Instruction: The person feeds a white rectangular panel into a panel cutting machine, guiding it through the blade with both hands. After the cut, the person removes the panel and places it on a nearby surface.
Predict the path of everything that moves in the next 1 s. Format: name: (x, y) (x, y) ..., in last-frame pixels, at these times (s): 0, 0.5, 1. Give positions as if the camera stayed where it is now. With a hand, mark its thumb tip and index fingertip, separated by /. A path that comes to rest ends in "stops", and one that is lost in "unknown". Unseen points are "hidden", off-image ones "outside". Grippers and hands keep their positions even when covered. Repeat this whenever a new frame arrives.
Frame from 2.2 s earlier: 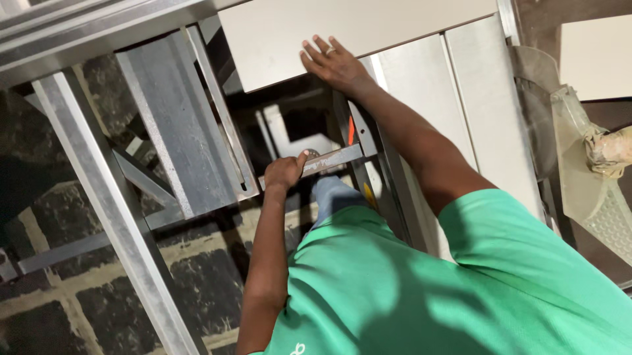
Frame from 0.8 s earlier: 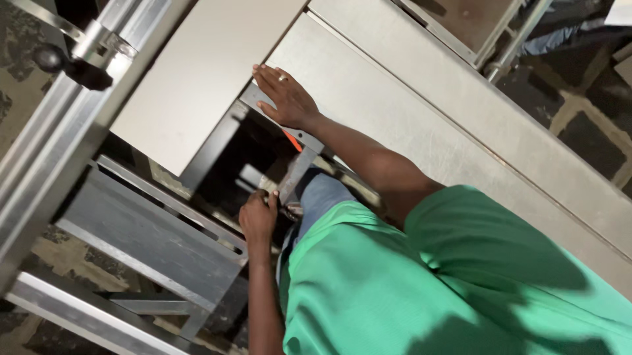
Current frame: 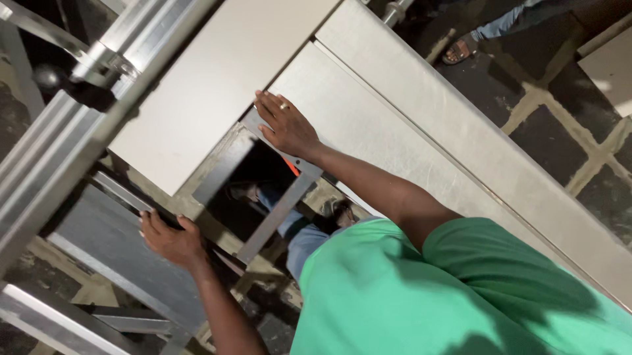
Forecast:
white rectangular panel: (227, 79) (240, 78) (228, 98)
sliding saw table with metal frame and crosscut fence: (310, 171) (320, 171) (310, 184)
left hand: (175, 218)/(151, 213) (184, 217)/(163, 210) (181, 232)/(161, 221)
right hand: (258, 128)/(255, 100) (254, 111)/(256, 85) (243, 121)/(246, 95)

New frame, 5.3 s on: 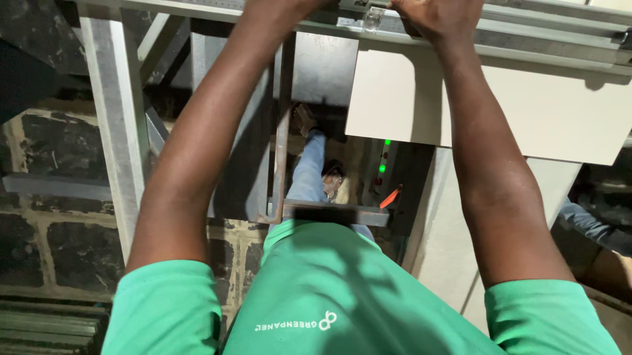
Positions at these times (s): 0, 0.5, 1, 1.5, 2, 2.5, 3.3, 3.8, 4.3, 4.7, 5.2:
white rectangular panel: (489, 108) (489, 108) (489, 108) (489, 108) (489, 108) (489, 108) (489, 108) (479, 105) (475, 105) stops
sliding saw table with metal frame and crosscut fence: (403, 217) (403, 217) (403, 217) (403, 217) (403, 217) (403, 217) (403, 217) (403, 217) (403, 217) (403, 217) (385, 224)
metal flip stop with black knob: hidden (358, 3) outside outside outside outside outside stops

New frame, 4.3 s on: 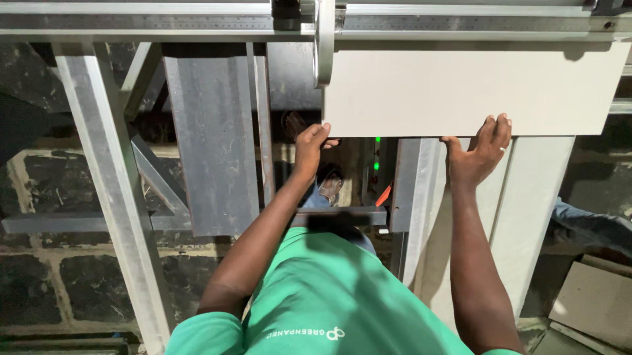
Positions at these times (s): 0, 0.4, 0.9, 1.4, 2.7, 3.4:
white rectangular panel: (470, 91) (470, 89) (465, 90) (467, 93) (469, 79) (472, 76)
sliding saw table with metal frame and crosscut fence: (399, 217) (399, 217) (394, 213) (395, 213) (394, 203) (391, 197)
left hand: (326, 126)/(334, 133) (314, 165)/(315, 163) (321, 198)/(314, 200) (325, 195)/(320, 192) (327, 193)/(318, 196) (324, 188)/(317, 187)
right hand: (443, 135)/(487, 118) (448, 126)/(463, 116) (441, 94)/(453, 93) (447, 87)/(458, 87) (448, 86)/(454, 86) (453, 82)/(461, 82)

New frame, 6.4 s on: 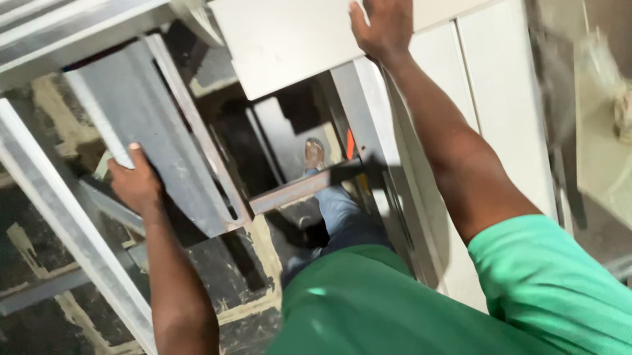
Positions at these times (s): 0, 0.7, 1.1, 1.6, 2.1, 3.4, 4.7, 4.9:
white rectangular panel: hidden (375, 1) (373, 9) (373, 3) (368, 37) (382, 69) (369, 62) (382, 55)
sliding saw table with metal frame and crosscut fence: (371, 166) (364, 174) (360, 179) (360, 179) (367, 179) (380, 211) (376, 205) (376, 194)
metal flip stop with black knob: (197, 20) (197, 20) outside outside outside outside outside outside
left hand: (135, 146)/(121, 156) (167, 114)/(127, 99) (223, 49)/(225, 52) outside/(209, 9) outside (207, 15)/(228, 41) outside (198, 81)/(157, 65)

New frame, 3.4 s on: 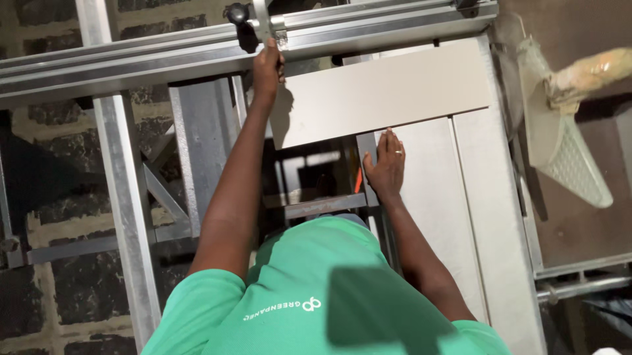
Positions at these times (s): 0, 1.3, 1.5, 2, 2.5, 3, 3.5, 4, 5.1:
white rectangular panel: (379, 93) (371, 89) (380, 85) (381, 83) (377, 84) (374, 85) (376, 91) (340, 132) (419, 208)
sliding saw table with metal frame and crosscut fence: (373, 198) (366, 176) (371, 183) (382, 184) (381, 182) (377, 181) (378, 178) (319, 208) (319, 208)
metal flip stop with black knob: (265, 24) (232, 6) stops
left hand: (270, 41)/(278, 63) (171, 3)/outside (253, 89)/(229, 78) (264, 154)/(241, 132) (263, 155)/(240, 132) (263, 155)/(239, 132) (301, 134)/(300, 138) (256, 170)/(254, 171) (326, 182)/(326, 179)
right hand: (368, 153)/(383, 133) (371, 148)/(383, 132) (375, 142)/(389, 127) (377, 140)/(391, 123) (376, 140)/(389, 123) (373, 140)/(386, 124) (375, 141)/(386, 126) (398, 209)/(414, 191) (385, 289)/(411, 290)

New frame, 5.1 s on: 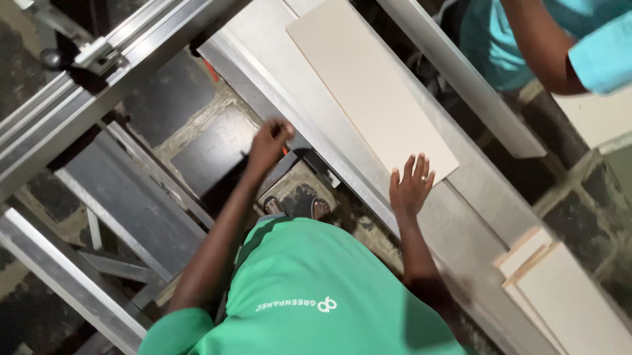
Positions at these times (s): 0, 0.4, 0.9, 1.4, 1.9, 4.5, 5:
white rectangular panel: (373, 94) (363, 97) (366, 88) (375, 60) (383, 51) hidden hidden
sliding saw table with metal frame and crosscut fence: (299, 146) (299, 146) (299, 146) (299, 146) (299, 146) (308, 108) (297, 123)
left hand: (290, 128)/(288, 128) (299, 175)/(297, 168) (322, 159)/(315, 130) (368, 92)/(333, 65) (372, 74)/(329, 49) (268, 139)/(258, 151) (263, 156)/(256, 175)
right hand: (396, 170)/(413, 156) (387, 175)/(406, 159) (386, 175)/(398, 154) (406, 138)/(406, 121) (410, 123)/(402, 113) unknown

